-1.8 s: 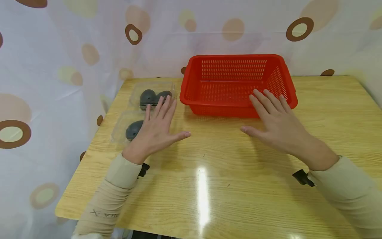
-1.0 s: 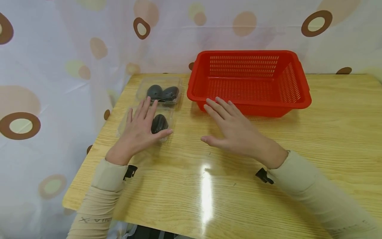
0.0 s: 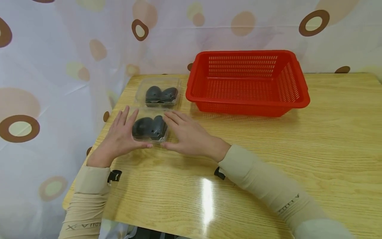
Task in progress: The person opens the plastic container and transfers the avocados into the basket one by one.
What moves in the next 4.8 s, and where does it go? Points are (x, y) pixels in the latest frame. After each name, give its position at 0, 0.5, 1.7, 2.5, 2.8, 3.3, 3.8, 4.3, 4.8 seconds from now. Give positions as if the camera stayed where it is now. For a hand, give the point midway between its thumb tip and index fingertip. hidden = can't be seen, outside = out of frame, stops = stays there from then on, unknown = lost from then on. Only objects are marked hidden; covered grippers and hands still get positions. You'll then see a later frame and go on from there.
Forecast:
clear plastic clamshell container: (147, 127) (148, 127) (158, 127) (169, 126) (172, 127) (181, 127) (191, 127) (200, 127) (210, 129)
dark green avocado: (158, 127) (159, 127) (170, 128) (180, 129) (183, 128) (191, 129) (200, 129) (209, 129) (219, 130)
dark green avocado: (143, 127) (143, 128) (153, 128) (163, 127) (167, 128) (175, 127) (183, 128) (191, 129) (200, 130)
left hand: (150, 127) (151, 128) (160, 130) (169, 130) (171, 130) (178, 131) (184, 132) (191, 133) (199, 134)
right hand: (168, 130) (164, 129) (175, 130) (185, 132) (189, 132) (198, 132) (208, 132) (217, 133) (227, 134)

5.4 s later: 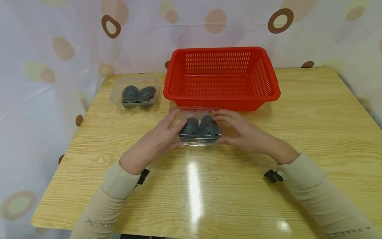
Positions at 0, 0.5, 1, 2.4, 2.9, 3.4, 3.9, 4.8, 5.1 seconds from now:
clear plastic clamshell container: (199, 128) (205, 128) (209, 129) (207, 128) (206, 129) (206, 130) (207, 130) (209, 130) (211, 130)
dark green avocado: (209, 127) (216, 128) (220, 129) (224, 136) stops
dark green avocado: (190, 129) (196, 129) (200, 129) hidden (202, 138) stops
left hand: (190, 133) (197, 134) (200, 133) (213, 136) (213, 132) (215, 131) (215, 132) (217, 119) (216, 114)
right hand: (218, 131) (225, 130) (230, 130) (236, 136) stops

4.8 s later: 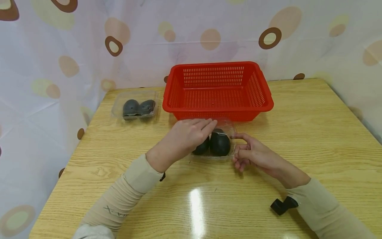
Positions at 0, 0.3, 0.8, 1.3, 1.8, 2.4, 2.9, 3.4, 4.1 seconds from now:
left hand: (214, 128) (212, 123) (207, 118) (201, 126) (200, 140) (200, 142) (201, 143) (201, 144) (204, 144)
right hand: (235, 145) (235, 145) (235, 146) (235, 147) (239, 146) (227, 138) (216, 145) (214, 148) (214, 147)

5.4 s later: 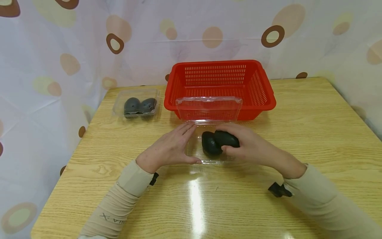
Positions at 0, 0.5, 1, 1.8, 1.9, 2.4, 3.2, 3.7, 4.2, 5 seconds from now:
dark green avocado: (227, 139) (238, 138) (252, 129) (260, 109) (260, 106) (254, 96) (245, 90) (241, 92) (241, 96) (237, 103)
right hand: (221, 139) (232, 137) (245, 129) (256, 109) (256, 106) (250, 97) (240, 91) (238, 95) (238, 100) (240, 94)

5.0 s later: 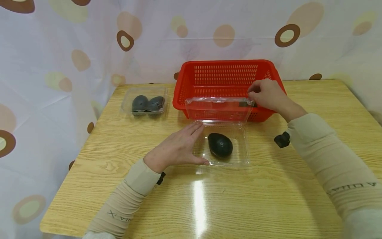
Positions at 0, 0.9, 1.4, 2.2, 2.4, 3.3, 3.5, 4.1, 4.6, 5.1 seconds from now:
right hand: (250, 95) (264, 93) (267, 103) (250, 126) (245, 130) (222, 142) (220, 144) (215, 145) (211, 148) (212, 147)

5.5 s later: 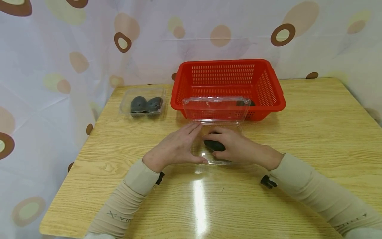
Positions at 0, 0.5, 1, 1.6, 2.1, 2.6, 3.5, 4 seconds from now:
dark green avocado: (215, 145) (219, 142) (226, 141) (236, 141) (245, 139) (255, 136) (268, 119) (270, 107)
right hand: (211, 146) (215, 143) (220, 142) (230, 141) (239, 139) (247, 137) (260, 121) (264, 110)

